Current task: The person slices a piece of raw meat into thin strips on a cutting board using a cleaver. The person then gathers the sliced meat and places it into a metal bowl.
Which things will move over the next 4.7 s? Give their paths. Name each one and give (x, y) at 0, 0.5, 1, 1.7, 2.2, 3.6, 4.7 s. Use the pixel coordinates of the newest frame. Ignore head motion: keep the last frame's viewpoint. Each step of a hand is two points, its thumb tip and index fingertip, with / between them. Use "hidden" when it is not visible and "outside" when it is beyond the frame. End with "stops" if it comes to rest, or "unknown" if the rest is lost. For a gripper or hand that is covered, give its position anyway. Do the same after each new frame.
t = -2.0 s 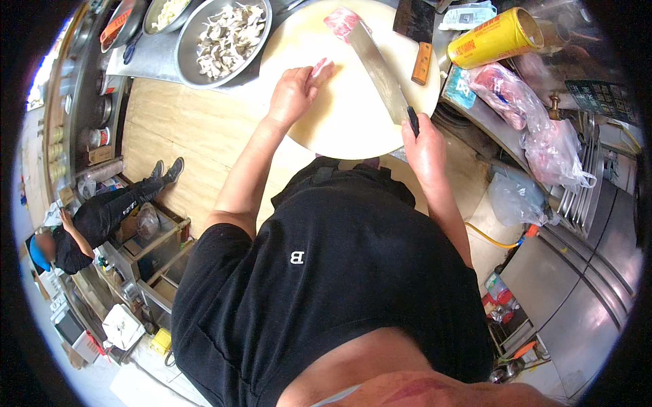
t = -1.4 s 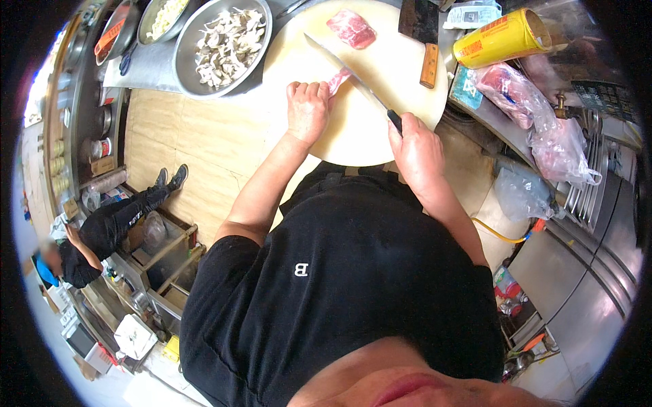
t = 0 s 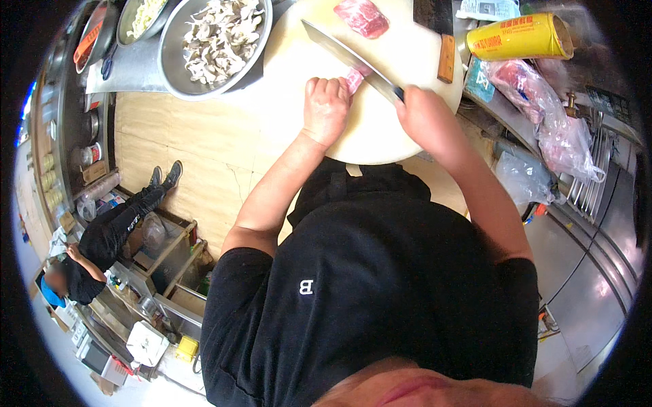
steel cleaver with black handle: (352, 61) (361, 70) (373, 65) (370, 91) (338, 49) (359, 77) (324, 44)
right hand: (396, 103)/(408, 106) (398, 113)/(404, 118) (406, 113)/(414, 112) (398, 130)/(407, 131) (377, 98)/(387, 100) (401, 126)/(406, 129) (361, 86)/(368, 88)

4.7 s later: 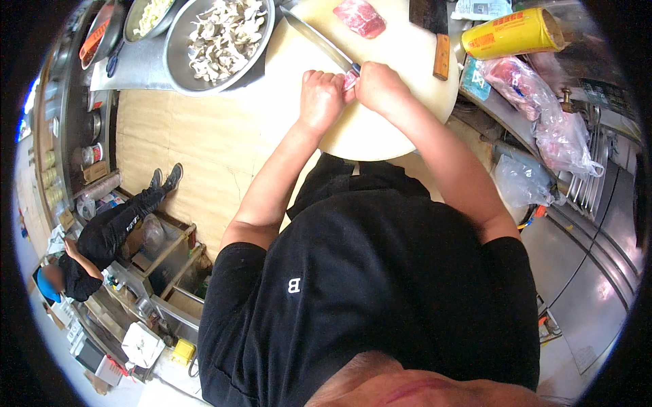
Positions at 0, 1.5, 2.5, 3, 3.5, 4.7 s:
steel cleaver with black handle: (324, 44) (323, 43) (354, 61) (346, 67) (325, 47) (346, 64)
right hand: (359, 83)/(366, 86) (359, 85)/(367, 85) (389, 111)/(402, 110) (386, 116)/(399, 117) (361, 89)/(371, 87) (385, 116)/(396, 114)

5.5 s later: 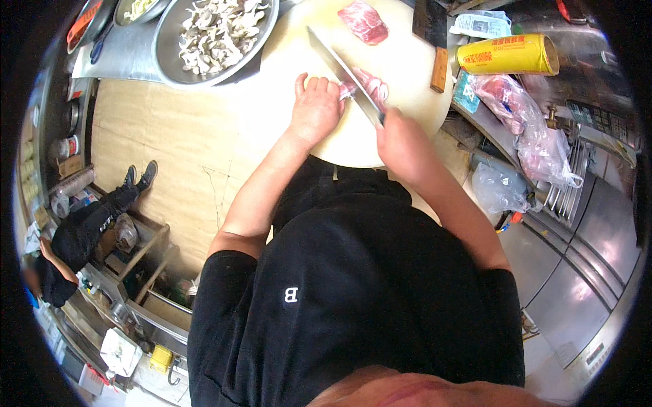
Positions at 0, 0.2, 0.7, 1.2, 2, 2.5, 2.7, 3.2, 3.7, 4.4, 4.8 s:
steel cleaver with black handle: (348, 77) (331, 60) (321, 53) (374, 64) (370, 67) (362, 77) (368, 96) (351, 82) (354, 60) (352, 76) (368, 65)
small piece of raw meat: (344, 92) (344, 90) (345, 98) (341, 97) (331, 100) (342, 100) (343, 97) (344, 101) (347, 102) (334, 93) (338, 106)
left hand: (339, 102)/(332, 92) (339, 102)/(333, 92) (337, 103)/(333, 98) (330, 102)/(330, 84) (322, 96)/(317, 84) (337, 110)/(340, 100) (337, 110)/(341, 100) (336, 114)/(340, 103) (338, 122)/(342, 94) (336, 105)/(327, 91) (335, 98)/(323, 93)
right hand: (372, 119)/(384, 120) (362, 107)/(372, 106) (354, 101)/(361, 96) (397, 111)/(403, 109) (401, 110)/(399, 104) (393, 123)/(396, 118) (398, 132)/(395, 126) (389, 127)/(392, 122) (377, 97)/(384, 80) (379, 130)/(385, 118) (390, 118)/(397, 106)

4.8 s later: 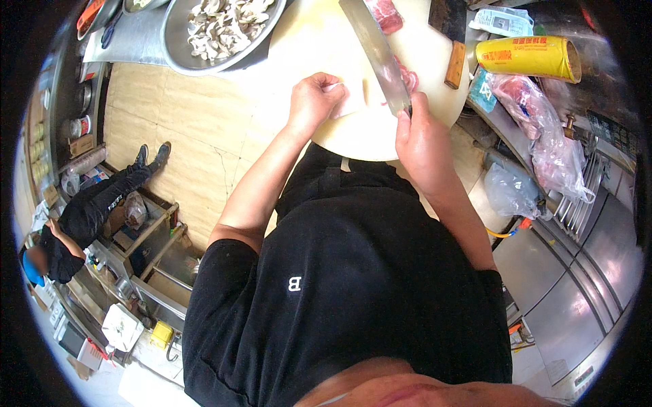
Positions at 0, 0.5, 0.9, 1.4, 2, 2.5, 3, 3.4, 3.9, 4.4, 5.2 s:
steel cleaver with black handle: (379, 56) (370, 70) (369, 99) (351, 84) (362, 81) (348, 85) (323, 50) (374, 80) (341, 51) (360, 73) (334, 51)
left hand: (345, 88)/(333, 81) (331, 107)/(338, 90) (342, 109)/(348, 96) (346, 111)/(356, 95) (350, 110)/(355, 94) (349, 108)/(354, 94) (352, 106)/(355, 90) stops
right hand: (399, 112)/(407, 101) (397, 127)/(403, 124) (395, 144)/(399, 137) (390, 138)/(393, 135) (402, 136)/(405, 133) (391, 138)/(394, 134) (371, 94)/(374, 87) (403, 124)/(410, 116) (373, 89)/(382, 80) (395, 121)/(401, 113) (375, 88)/(377, 81)

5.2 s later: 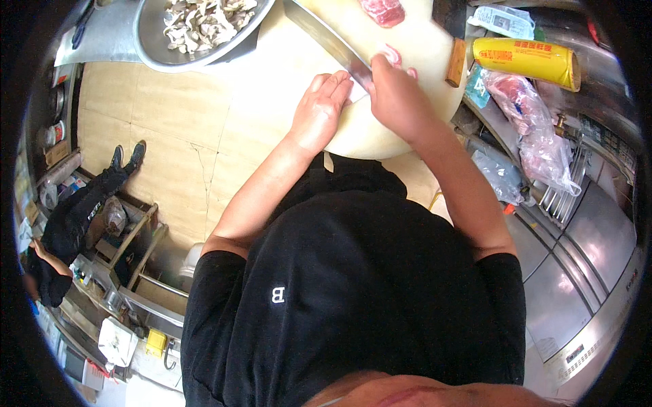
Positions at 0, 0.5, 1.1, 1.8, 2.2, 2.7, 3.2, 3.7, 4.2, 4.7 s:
steel cleaver with black handle: (331, 43) (330, 39) (355, 72) (331, 42) (333, 44) (382, 50) (373, 52) (377, 54) (373, 69) (354, 61)
small piece of raw meat: (354, 90) (353, 90) (352, 87) (352, 91) (352, 92) (346, 90) (335, 82) (334, 76) (347, 84) (352, 83)
left hand: (345, 99)/(351, 81) (344, 99)/(349, 82) (342, 98)/(345, 83) (346, 100)/(349, 81) (346, 102)/(348, 83) (344, 101)/(346, 80) (327, 97)/(327, 74) (329, 85)/(326, 70) (340, 95)/(343, 79) (344, 97)/(348, 81)
right hand: (375, 85)/(377, 77) (370, 86)/(376, 78) (394, 125)/(397, 116) (372, 87)/(375, 73) (368, 94)/(375, 84) (404, 99)/(411, 81) (397, 101)/(409, 81) (398, 100)/(403, 83) (404, 129)/(409, 125) (392, 114)/(397, 105)

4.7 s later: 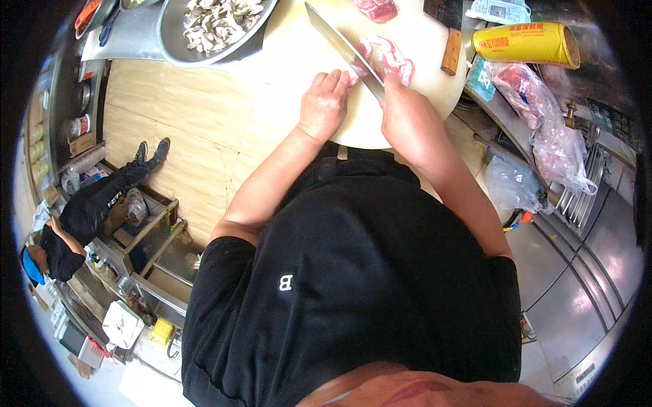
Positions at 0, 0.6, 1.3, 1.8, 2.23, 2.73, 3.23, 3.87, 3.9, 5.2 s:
steel cleaver with black handle: (346, 52) (349, 52) (330, 34) (354, 49) (341, 68) (353, 60) (346, 56) (355, 62) (354, 62) (360, 58)
small piece of raw meat: (351, 76) (352, 76) (342, 75) (339, 76) (339, 83) (345, 77) (345, 81) (362, 97) (362, 97) (340, 70)
left hand: (345, 89)/(347, 74) (345, 91)/(349, 77) (336, 80)/(334, 68) (332, 86)/(331, 71) (334, 89)/(342, 71) (333, 91)/(341, 73) (334, 90)/(343, 73) (353, 104)/(361, 91) (354, 106)/(361, 92) (338, 79)/(339, 55)
right hand: (385, 100)/(391, 92) (382, 92)/(386, 78) (361, 81)/(367, 64) (392, 100)/(393, 94) (383, 113)/(382, 105) (388, 111)/(395, 107) (387, 98)/(390, 90) (390, 101)/(391, 94) (391, 102)/(392, 95) (391, 99)/(397, 85)

